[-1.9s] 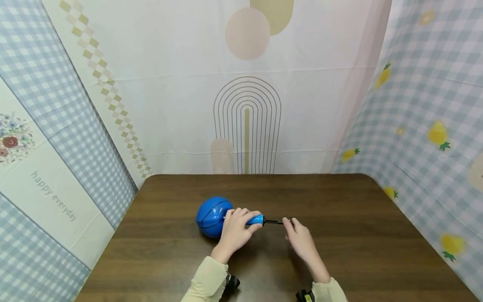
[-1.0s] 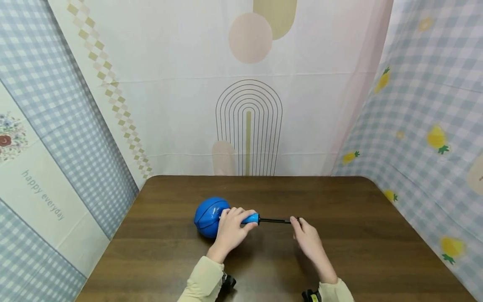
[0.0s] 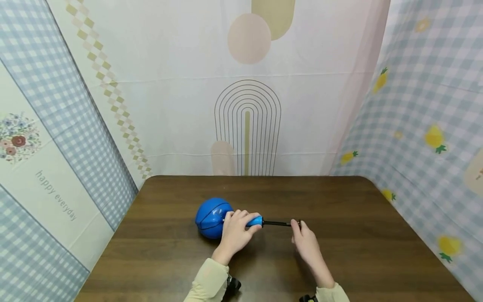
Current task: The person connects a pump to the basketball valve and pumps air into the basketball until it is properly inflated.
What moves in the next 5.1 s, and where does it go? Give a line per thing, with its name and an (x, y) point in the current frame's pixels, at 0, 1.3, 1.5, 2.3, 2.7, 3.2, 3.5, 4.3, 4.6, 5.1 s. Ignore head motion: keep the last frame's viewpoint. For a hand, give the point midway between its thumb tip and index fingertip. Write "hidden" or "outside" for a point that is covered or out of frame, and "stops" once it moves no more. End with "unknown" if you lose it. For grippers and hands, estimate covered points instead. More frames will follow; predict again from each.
blue hand pump with black plunger: (255, 221) (256, 223) (253, 220) (251, 220) (259, 227) (255, 222) (262, 228) (261, 233) (255, 228) (262, 229)
left hand: (263, 221) (264, 222) (262, 220) (259, 219) (267, 225) (264, 221) (271, 227) (270, 232) (263, 227) (271, 227)
right hand: (292, 224) (284, 229) (292, 226) (290, 223) (277, 227) (290, 224) (277, 229) (276, 236) (287, 236) (275, 231)

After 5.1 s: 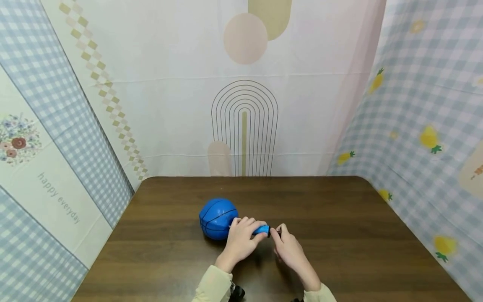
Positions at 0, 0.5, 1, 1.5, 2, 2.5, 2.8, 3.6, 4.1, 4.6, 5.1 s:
blue hand pump with black plunger: (260, 230) (251, 222) (261, 229) (256, 230) (248, 224) (256, 234) (250, 227) (249, 225) (258, 236) (256, 226) (251, 228)
left hand: (268, 228) (259, 221) (268, 227) (264, 228) (257, 224) (266, 232) (258, 227) (258, 225) (267, 233) (264, 226) (260, 228)
right hand: (273, 232) (291, 229) (285, 234) (281, 235) (287, 233) (275, 239) (284, 237) (290, 234) (276, 238) (288, 233) (286, 237)

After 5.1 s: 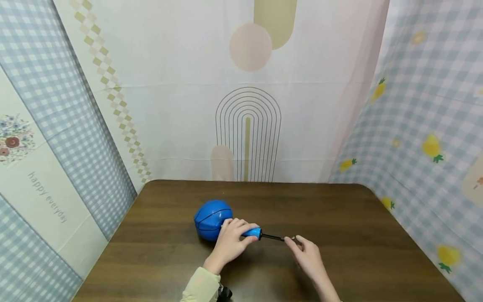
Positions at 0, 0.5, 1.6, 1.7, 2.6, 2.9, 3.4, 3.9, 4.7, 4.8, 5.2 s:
blue hand pump with black plunger: (253, 232) (257, 237) (253, 231) (252, 230) (253, 231) (259, 238) (251, 231) (258, 241) (264, 241) (262, 239) (256, 233)
left hand: (261, 232) (265, 235) (261, 230) (259, 228) (257, 228) (267, 237) (257, 230) (266, 239) (271, 237) (268, 236) (263, 230)
right hand: (288, 242) (276, 240) (293, 235) (294, 236) (289, 241) (276, 240) (290, 240) (278, 246) (280, 240) (283, 242) (286, 237)

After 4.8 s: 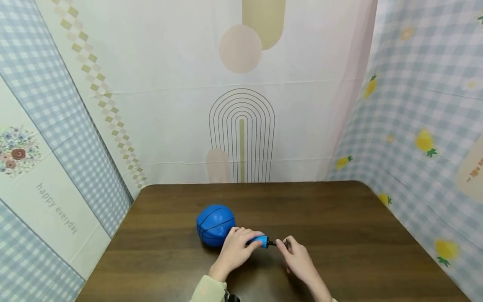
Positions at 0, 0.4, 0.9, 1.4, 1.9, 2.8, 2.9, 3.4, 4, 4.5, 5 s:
blue hand pump with black plunger: (259, 241) (253, 235) (255, 239) (258, 239) (247, 227) (258, 232) (262, 236) (249, 225) (258, 232) (259, 233) (255, 230)
small blue basketball: (216, 226) (211, 224) (212, 225) (220, 227) (206, 221) (212, 223) (215, 226) (204, 222) (210, 222) (211, 223) (206, 224)
left hand: (264, 238) (260, 232) (258, 236) (263, 234) (252, 223) (263, 225) (266, 229) (253, 221) (262, 228) (265, 229) (261, 226)
right hand: (280, 243) (283, 238) (279, 242) (274, 236) (290, 233) (291, 229) (283, 231) (289, 226) (281, 232) (277, 233) (294, 236)

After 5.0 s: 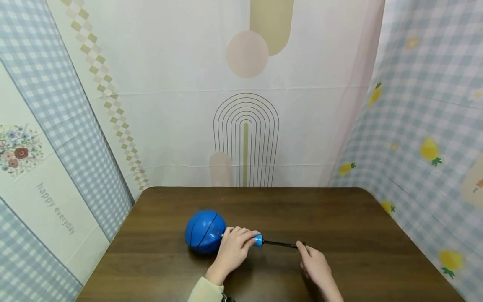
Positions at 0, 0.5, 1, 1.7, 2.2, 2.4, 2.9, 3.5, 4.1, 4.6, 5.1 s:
blue hand pump with black plunger: (256, 240) (257, 244) (260, 244) (260, 241) (259, 241) (255, 239) (258, 243) (259, 246) (254, 243) (251, 243) (258, 250)
right hand: (296, 249) (281, 248) (285, 248) (288, 247) (283, 247) (284, 240) (276, 243) (275, 247) (281, 246) (284, 248) (275, 250)

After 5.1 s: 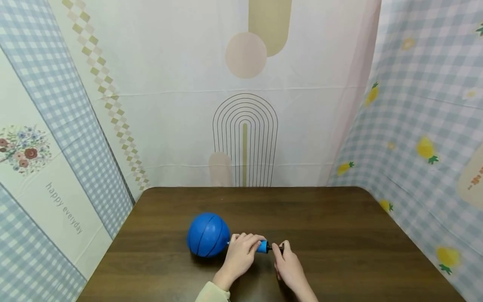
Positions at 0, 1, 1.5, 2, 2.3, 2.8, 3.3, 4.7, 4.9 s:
blue hand pump with black plunger: (259, 246) (256, 242) (256, 241) (250, 234) (259, 242) (249, 234) (258, 244) stops
left hand: (264, 240) (259, 237) (261, 236) (255, 230) (263, 236) (255, 230) (263, 238) (262, 234) (260, 235)
right hand: (275, 246) (278, 246) (280, 245) (289, 240) (281, 242) (289, 240) (276, 245) (282, 241) (271, 242)

